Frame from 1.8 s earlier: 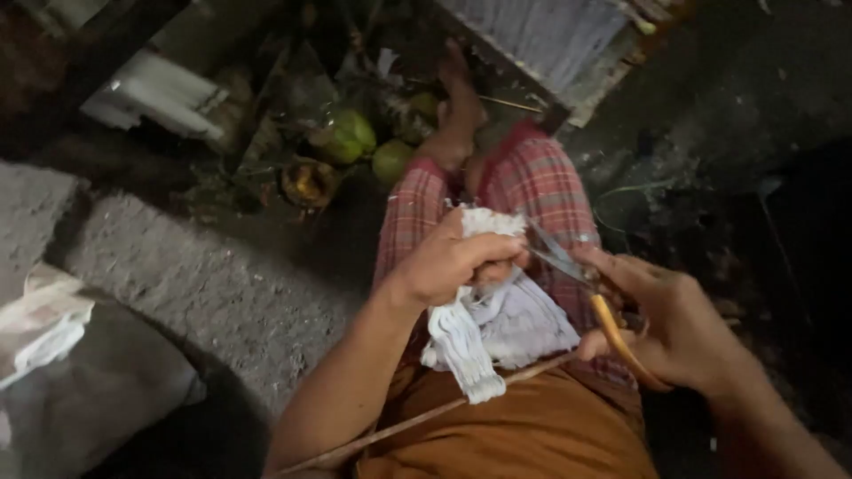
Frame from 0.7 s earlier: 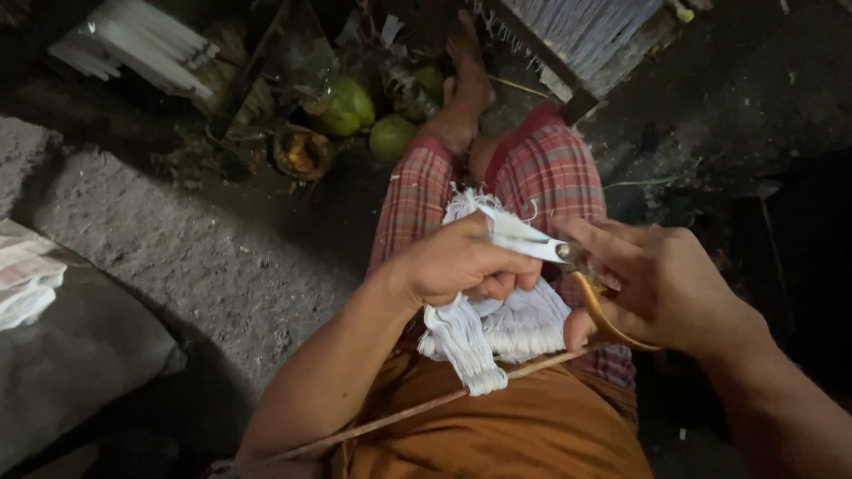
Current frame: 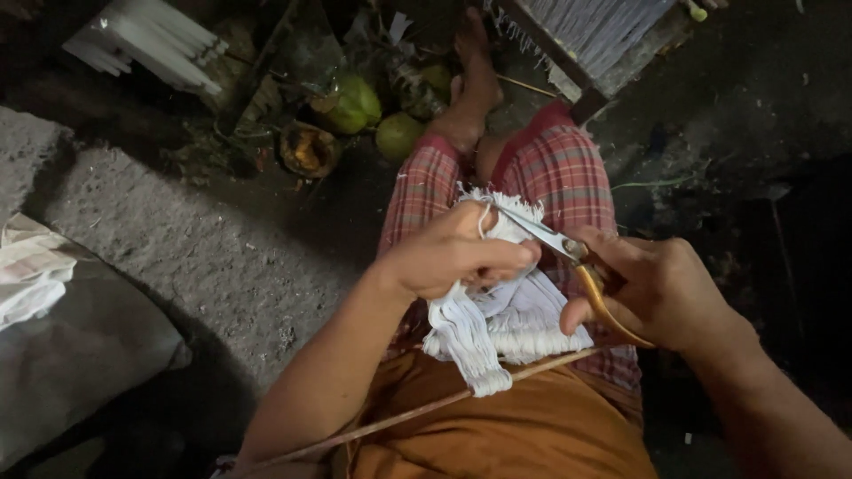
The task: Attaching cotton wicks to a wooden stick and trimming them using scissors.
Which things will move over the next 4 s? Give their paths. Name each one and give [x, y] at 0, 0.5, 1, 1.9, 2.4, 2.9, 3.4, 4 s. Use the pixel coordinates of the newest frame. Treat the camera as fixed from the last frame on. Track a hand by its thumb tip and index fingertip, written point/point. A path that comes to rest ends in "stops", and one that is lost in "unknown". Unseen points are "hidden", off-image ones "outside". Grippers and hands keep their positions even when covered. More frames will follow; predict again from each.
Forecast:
orange-handled scissors: [578, 259] [589, 268] [575, 259] [571, 260] [567, 259] [572, 255] [543, 221] [544, 225]
small bundle of white cotton wicks: [458, 314] [459, 312] [460, 313] [461, 311] [458, 310] [457, 310] [460, 332] [461, 332]
left hand: [537, 258]/[487, 278] [513, 225]/[503, 244] [513, 221]/[495, 244] [518, 227]/[485, 253] [513, 236]/[477, 254] [506, 232]/[490, 255] [523, 245]/[508, 246] [493, 254]/[503, 261]
right hand: [561, 331]/[571, 228] [570, 339]/[563, 223] [554, 332]/[560, 234] [547, 324]/[560, 240] [549, 329]/[551, 238] [558, 330]/[549, 235] [502, 244]/[534, 192] [519, 239]/[536, 197]

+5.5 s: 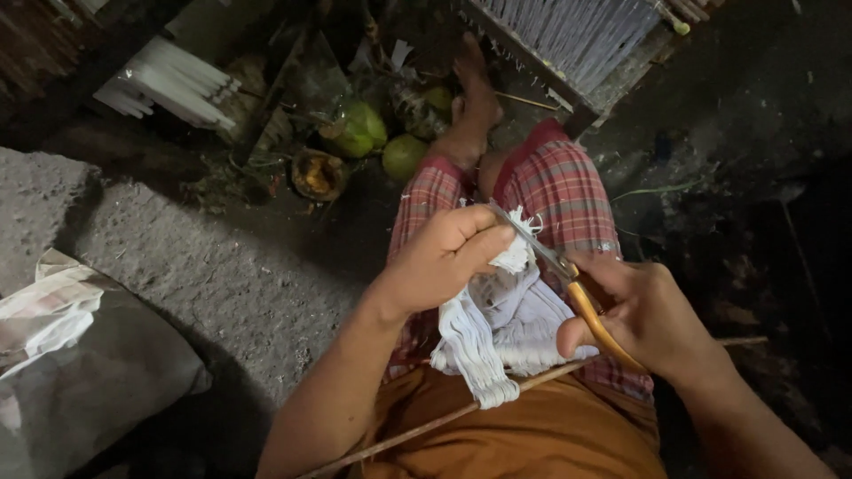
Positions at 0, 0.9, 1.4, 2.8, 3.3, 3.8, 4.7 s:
left hand: [511, 233]/[497, 261] [501, 225]/[478, 252] [508, 231]/[487, 260] [504, 241]/[514, 256] [499, 234]/[503, 253] [503, 230]/[508, 248] [514, 230]/[510, 256]
right hand: [548, 352]/[558, 292] [535, 345]/[533, 258] [532, 345]/[542, 254] [539, 349]/[541, 249] [541, 352]/[547, 245] [532, 360]/[545, 256] [533, 341]/[545, 272]

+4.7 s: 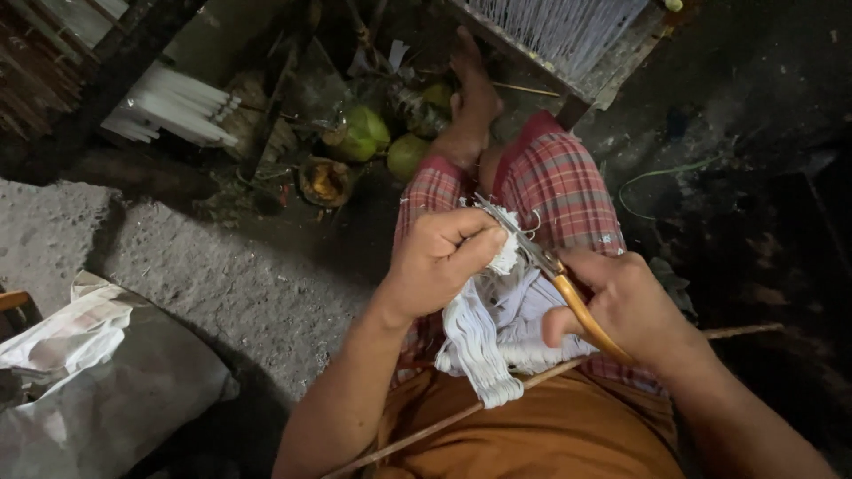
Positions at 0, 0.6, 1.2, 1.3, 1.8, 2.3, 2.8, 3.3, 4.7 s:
left hand: [504, 233]/[501, 259] [507, 240]/[510, 259] [509, 236]/[504, 256] [501, 238]/[503, 253] [494, 228]/[497, 246] [496, 230]/[501, 244] [504, 234]/[504, 255] [503, 232]/[499, 252] [508, 245]/[521, 254]
right hand: [534, 341]/[544, 270] [541, 348]/[548, 270] [531, 356]/[543, 268] [537, 364]/[542, 249] [538, 363]/[543, 251] [535, 360]/[544, 253] [534, 360]/[543, 257] [524, 356]/[539, 253] [535, 359]/[548, 260]

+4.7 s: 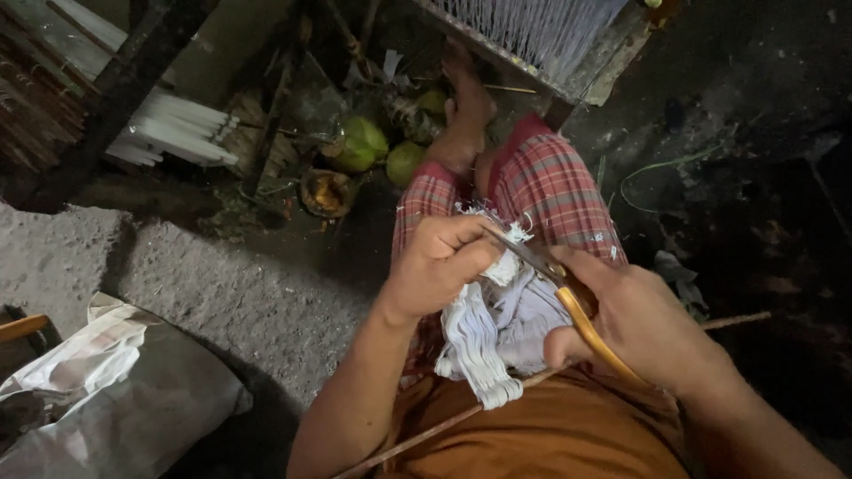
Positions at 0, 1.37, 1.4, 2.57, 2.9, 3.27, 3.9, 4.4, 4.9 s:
orange-handled scissors: [560, 283] [555, 279] [554, 279] [563, 285] [617, 275] outside hidden hidden hidden
long wooden stick: [526, 382] [526, 382] [526, 382] [526, 382] [526, 382] [526, 382] [526, 382] [526, 382] [511, 406]
small bundle of white cotton wicks: [467, 322] [468, 321] [468, 321] [464, 317] [503, 313] [481, 306] [492, 310] [478, 314] [466, 309]
left hand: [496, 248]/[510, 256] [503, 242]/[504, 260] [503, 240]/[504, 259] [486, 228]/[487, 246] [543, 233]/[539, 251] [476, 247]/[477, 261] [510, 236]/[508, 253] [486, 237]/[478, 259] [458, 193]/[448, 212]
right hand: [530, 360]/[539, 260] [525, 349]/[546, 275] [523, 347]/[545, 277] [528, 362]/[541, 260] [586, 332]/[618, 310] outside outside [624, 351]/[615, 322] [612, 366]/[603, 342]

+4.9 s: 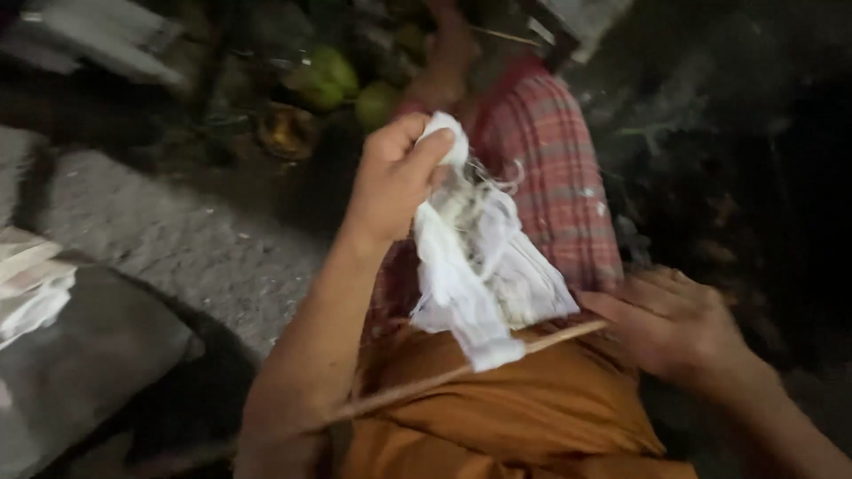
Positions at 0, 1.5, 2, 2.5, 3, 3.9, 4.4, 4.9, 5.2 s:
long wooden stick: [486, 362] outside [359, 104] [304, 114] [369, 92] [367, 99] [370, 83] [324, 41] [315, 19]
small bundle of white cotton wicks: [449, 263] outside [463, 76] [372, 146] [423, 120] [411, 134] [422, 119] [393, 65] [376, 22]
left hand: [450, 135]/[437, 156] [475, 158]/[469, 112] [285, 185]/[299, 171] [325, 128]/[319, 140] [375, 99]/[360, 136] [432, 91]/[349, 146] [430, 73]/[353, 127] outside/[329, 77] outside/[320, 45]
right hand: [591, 325]/[585, 302] outside outside outside [445, 75]/[439, 70] [455, 75]/[445, 76] [443, 77]/[461, 69] [433, 11]/outside outside

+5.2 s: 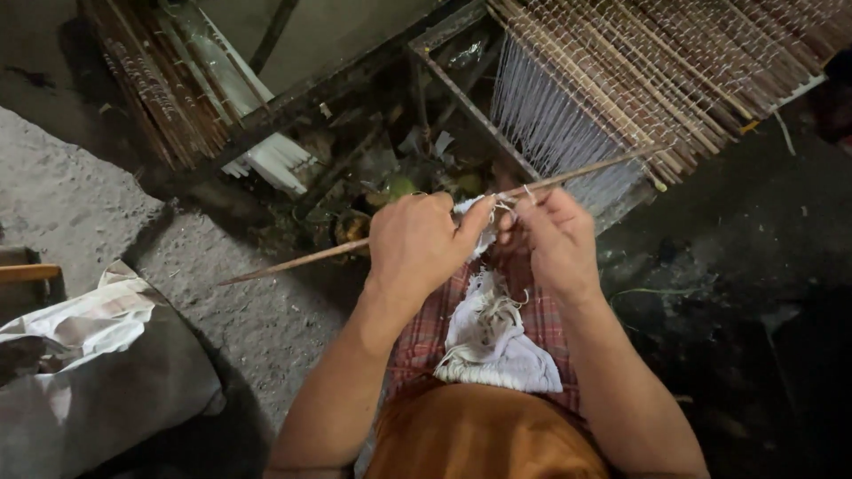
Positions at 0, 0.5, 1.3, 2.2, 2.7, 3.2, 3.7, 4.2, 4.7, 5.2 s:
long wooden stick: [445, 217] [447, 218] [465, 219] [444, 224] [458, 220] [438, 225] [352, 183] [287, 125] [315, 205] [340, 228]
small bundle of white cotton wicks: [479, 229] [486, 238] [500, 237] [492, 242] [500, 245] [490, 240] [399, 211] [360, 160] [373, 222] [383, 237]
left hand: [492, 205]/[445, 231] [499, 210]/[449, 238] [515, 209]/[458, 239] [494, 222]/[445, 244] [505, 219]/[477, 213] [476, 222]/[452, 224] [396, 176]/[363, 177] [331, 94]/[310, 125] [361, 192]/[348, 202] [373, 211]/[357, 216]
right hand: [520, 200]/[515, 200] [497, 216]/[505, 205] [532, 211]/[522, 213] [559, 202]/[551, 204] [597, 217]/[580, 218] [611, 205]/[607, 205] [542, 231]/[537, 246] [515, 234]/[522, 251] [477, 207]/[482, 176] [454, 189]/[446, 150]

